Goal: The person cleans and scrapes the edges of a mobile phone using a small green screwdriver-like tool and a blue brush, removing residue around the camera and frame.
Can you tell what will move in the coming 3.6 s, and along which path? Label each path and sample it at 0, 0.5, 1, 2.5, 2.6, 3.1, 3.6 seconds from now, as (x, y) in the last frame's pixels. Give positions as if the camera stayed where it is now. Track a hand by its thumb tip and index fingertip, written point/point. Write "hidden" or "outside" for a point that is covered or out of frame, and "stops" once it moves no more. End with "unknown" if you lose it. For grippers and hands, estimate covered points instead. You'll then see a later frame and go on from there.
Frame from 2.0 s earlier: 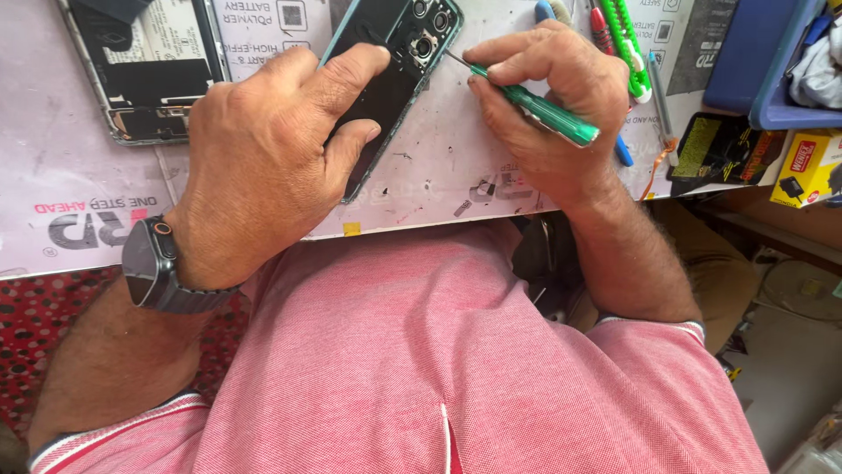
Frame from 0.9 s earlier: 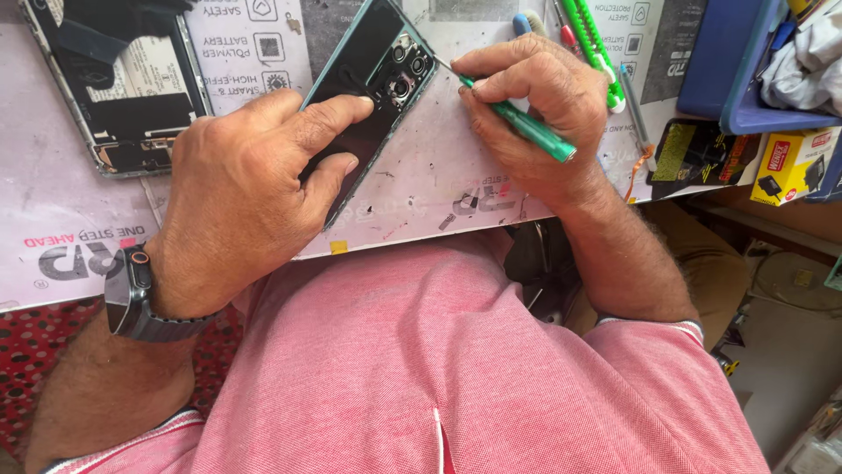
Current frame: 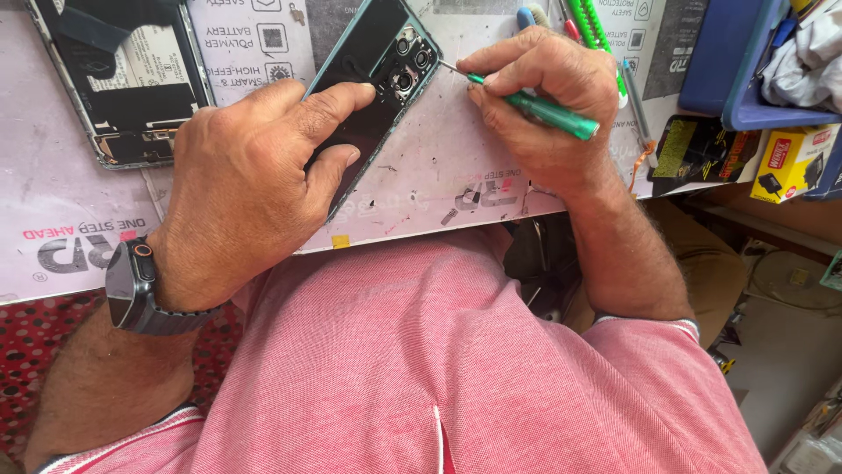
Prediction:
green screwdriver: (524, 101) (522, 111) (514, 119) (487, 143) (491, 130) (500, 209) (485, 253)
black phone back cover: (362, 120) (363, 116) (363, 116) (359, 117) (355, 114) (391, 159) (407, 238)
left hand: (355, 151)/(365, 91) (357, 148)/(366, 89) (354, 148)/(366, 82) (355, 146)/(364, 76) (353, 144)/(362, 74) (387, 207)/(396, 153) (401, 257)/(416, 219)
right hand: (476, 86)/(499, 86) (472, 89)/(498, 95) (465, 91)/(494, 91) (430, 115)/(464, 123) (433, 114)/(467, 115) (458, 193)/(468, 189) (456, 247)/(463, 242)

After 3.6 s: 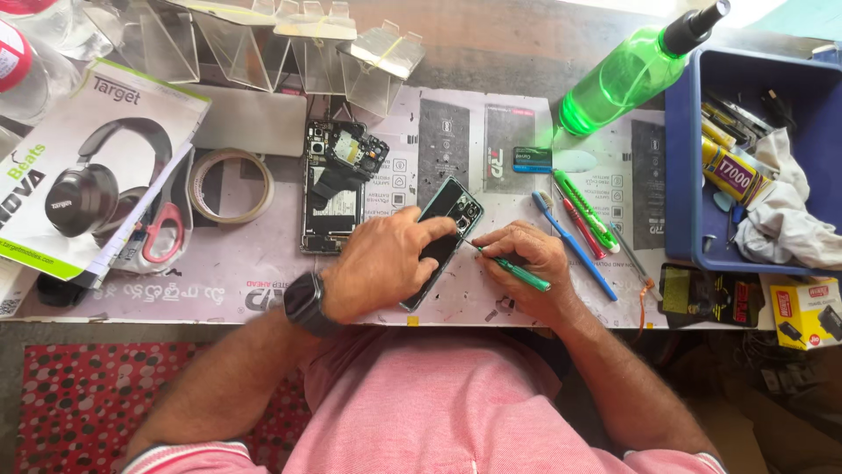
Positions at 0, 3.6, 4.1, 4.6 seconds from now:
green screwdriver: (509, 267) (466, 226) (455, 226) (455, 228)
black phone back cover: (438, 244) (420, 144) stops
left hand: (431, 260)/(449, 228) (401, 158)/(376, 148) unknown
right hand: (482, 260)/(489, 254) (425, 194)/(447, 200) (412, 200)/(436, 209) (409, 213)/(426, 218)

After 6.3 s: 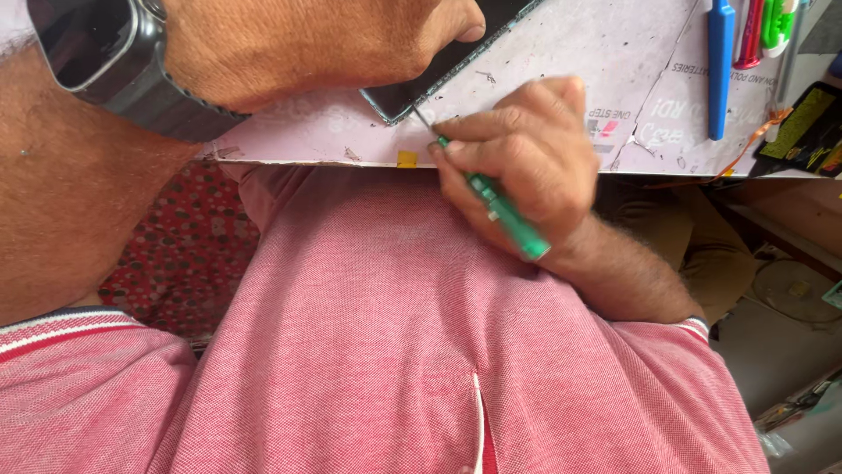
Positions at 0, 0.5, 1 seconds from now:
black phone back cover: (492, 16) (486, 21) (453, 57)
right hand: (444, 138)/(476, 147) (435, 141)/(462, 152) (432, 144)/(459, 157)

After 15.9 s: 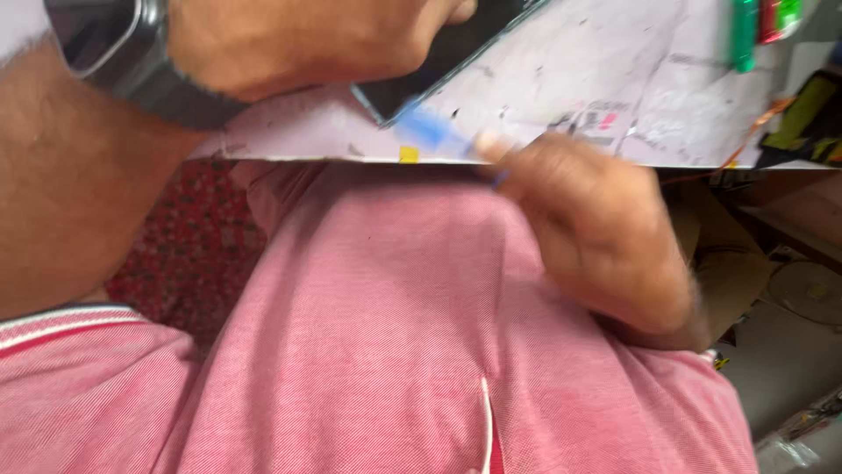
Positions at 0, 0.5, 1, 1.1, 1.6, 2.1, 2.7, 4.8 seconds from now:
blue toothbrush: (489, 158) (565, 96) (610, 85) (575, 107) (663, 62) (761, 24) (782, 20) (782, 20)
black phone back cover: hidden (463, 39) (484, 12) (481, 11) outside (497, 8) (498, 42) (487, 39)
right hand: (501, 186)/(468, 147) (541, 141)/(526, 121) (558, 128)/(552, 105) (577, 119)/(571, 92) (617, 99)/(630, 60) (690, 37)/outside (610, 30)/(590, 22) (535, 73)/(527, 53)

